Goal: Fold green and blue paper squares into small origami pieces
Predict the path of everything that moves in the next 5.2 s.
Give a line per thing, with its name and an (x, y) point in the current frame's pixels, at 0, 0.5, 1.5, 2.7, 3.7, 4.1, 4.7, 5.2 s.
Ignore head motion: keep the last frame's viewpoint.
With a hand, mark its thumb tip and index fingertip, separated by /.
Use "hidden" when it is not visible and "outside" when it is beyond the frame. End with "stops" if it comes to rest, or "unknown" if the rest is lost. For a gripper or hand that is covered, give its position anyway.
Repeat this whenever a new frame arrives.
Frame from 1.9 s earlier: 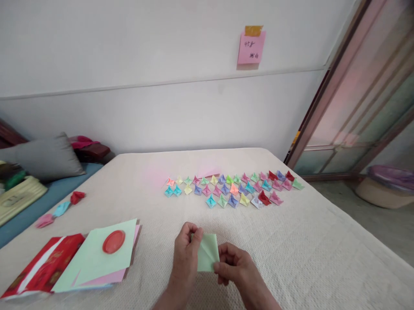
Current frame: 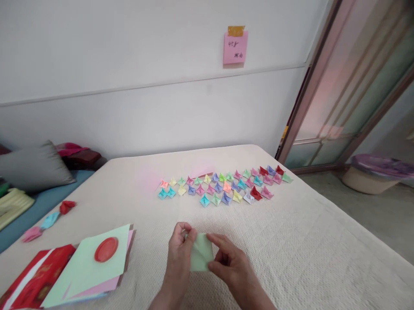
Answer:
light green folded origami paper: (201, 252) (199, 250) (204, 248) (211, 232) (210, 233) (209, 232) (213, 235) (214, 237)
left hand: (195, 228)/(192, 231) (191, 227)/(190, 232) (194, 227)/(194, 226) (206, 246)/(194, 222) (198, 234)/(189, 219) (213, 241)/(212, 237) (216, 244)/(220, 254) (213, 245)/(213, 254)
right hand: (212, 265)/(204, 238) (212, 262)/(205, 237) (210, 258)/(207, 240) (211, 245)/(216, 227) (211, 246)/(215, 229) (213, 246)/(215, 229) (216, 241)/(220, 224) (234, 226)/(236, 219)

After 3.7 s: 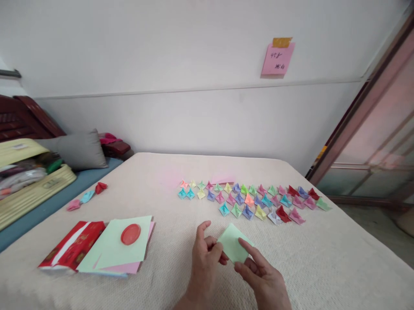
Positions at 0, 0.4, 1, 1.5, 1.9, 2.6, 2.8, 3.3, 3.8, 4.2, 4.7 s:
light green folded origami paper: (234, 244) (233, 243) (237, 247) (238, 249) (239, 251) (239, 249) (239, 249) (240, 248) (238, 248) (232, 244) (229, 242)
left hand: (222, 242)/(212, 223) (238, 253)/(235, 248) (241, 257)/(244, 269) (237, 257)/(236, 267) (239, 261)/(238, 268) (228, 257)/(231, 244) (228, 255)/(233, 245) (228, 256)/(232, 240) (227, 249)/(230, 253) (221, 245)/(225, 252) (220, 245)/(225, 248)
right hand: (235, 259)/(238, 241) (237, 258)/(239, 241) (241, 254)/(244, 238) (264, 244)/(264, 236) (246, 254)/(247, 237) (248, 254)/(249, 238) (248, 254)/(249, 239) (249, 254)/(250, 237) (246, 256)/(247, 239) (241, 250)/(242, 238) (234, 246)/(230, 237)

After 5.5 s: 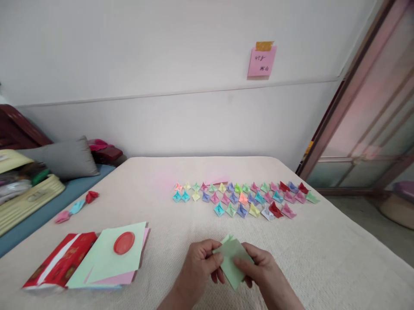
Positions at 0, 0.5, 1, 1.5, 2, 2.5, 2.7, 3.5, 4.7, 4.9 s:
light green folded origami paper: (233, 260) (233, 255) (232, 254) (229, 247) (228, 245) (231, 249) (232, 250) (233, 262) (227, 244) (225, 241)
left hand: (226, 253)/(231, 260) (219, 255)/(227, 257) (220, 259)/(226, 261) (228, 255)/(220, 242) (227, 250)/(220, 234) (233, 255)/(205, 223) (234, 256)/(206, 222) (229, 254)/(221, 263) (222, 246)/(219, 256) (215, 240)/(215, 251)
right hand: (233, 255)/(233, 263) (249, 259)/(243, 258) (248, 258)/(242, 261) (237, 254)/(243, 259) (236, 254)/(242, 256) (233, 257)/(234, 251) (233, 259)/(235, 260) (227, 258)/(224, 257) (231, 253)/(241, 271) (230, 253)/(237, 279)

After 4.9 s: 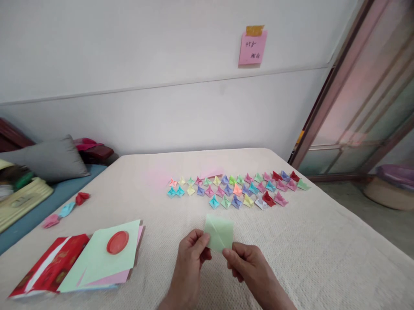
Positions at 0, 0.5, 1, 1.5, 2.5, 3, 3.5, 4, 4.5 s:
light green folded origami paper: (219, 233) (230, 269) (220, 265) (220, 251) (229, 260) (231, 265) stops
left hand: (209, 233)/(209, 243) (223, 257)/(217, 257) (218, 244)/(214, 238) (209, 231)/(220, 238) (221, 255)/(227, 257) (219, 255)/(229, 263) (225, 264)/(226, 260) (227, 260)/(224, 239) (232, 265)/(227, 270)
right hand: (223, 245)/(231, 268) (230, 250)/(229, 236) (239, 253)/(228, 248) (232, 248)/(231, 255) (239, 252)/(235, 253) (246, 262)/(241, 264) (244, 260)/(239, 264) (238, 257)/(239, 252) (236, 257)/(241, 269)

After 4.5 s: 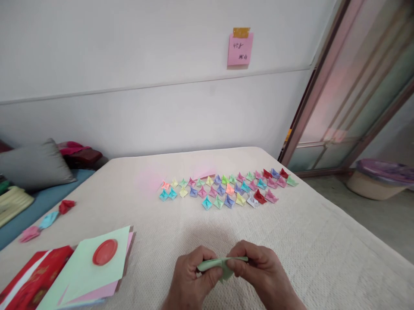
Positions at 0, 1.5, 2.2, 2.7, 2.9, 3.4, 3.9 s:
light green folded origami paper: (222, 265) (222, 270) (221, 266) (218, 270) (220, 259) (214, 247) (215, 242)
left hand: (222, 268)/(218, 274) (215, 259)/(214, 261) (213, 252)/(212, 260) (209, 246)/(204, 261) (212, 246)/(214, 250) (214, 247)/(214, 255) (211, 242)/(220, 251)
right hand: (226, 260)/(231, 272) (221, 258)/(229, 272) (221, 256)/(228, 269) (218, 257)/(225, 270) (220, 249)/(226, 262) (228, 244)/(234, 262) (228, 238)/(232, 255)

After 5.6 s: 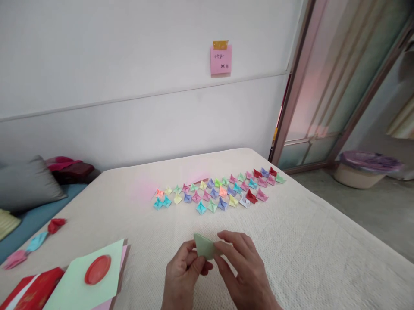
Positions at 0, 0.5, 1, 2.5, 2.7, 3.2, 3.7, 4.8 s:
light green folded origami paper: (204, 246) (207, 250) (209, 248) (210, 264) (207, 261) (206, 255) (206, 256) (210, 264)
left hand: (206, 251)/(204, 244) (207, 251)/(206, 247) (206, 252)/(205, 243) (206, 257)/(201, 267) (204, 255)/(197, 264) (211, 261)/(202, 248) (217, 267)/(213, 266) (217, 270)/(209, 279)
right hand: (222, 253)/(214, 250) (219, 254)/(220, 263) (216, 254)/(215, 256) (212, 261)/(219, 266) (211, 258)/(216, 260) (213, 257)/(217, 253) (212, 250)/(214, 261) (209, 251)/(212, 259)

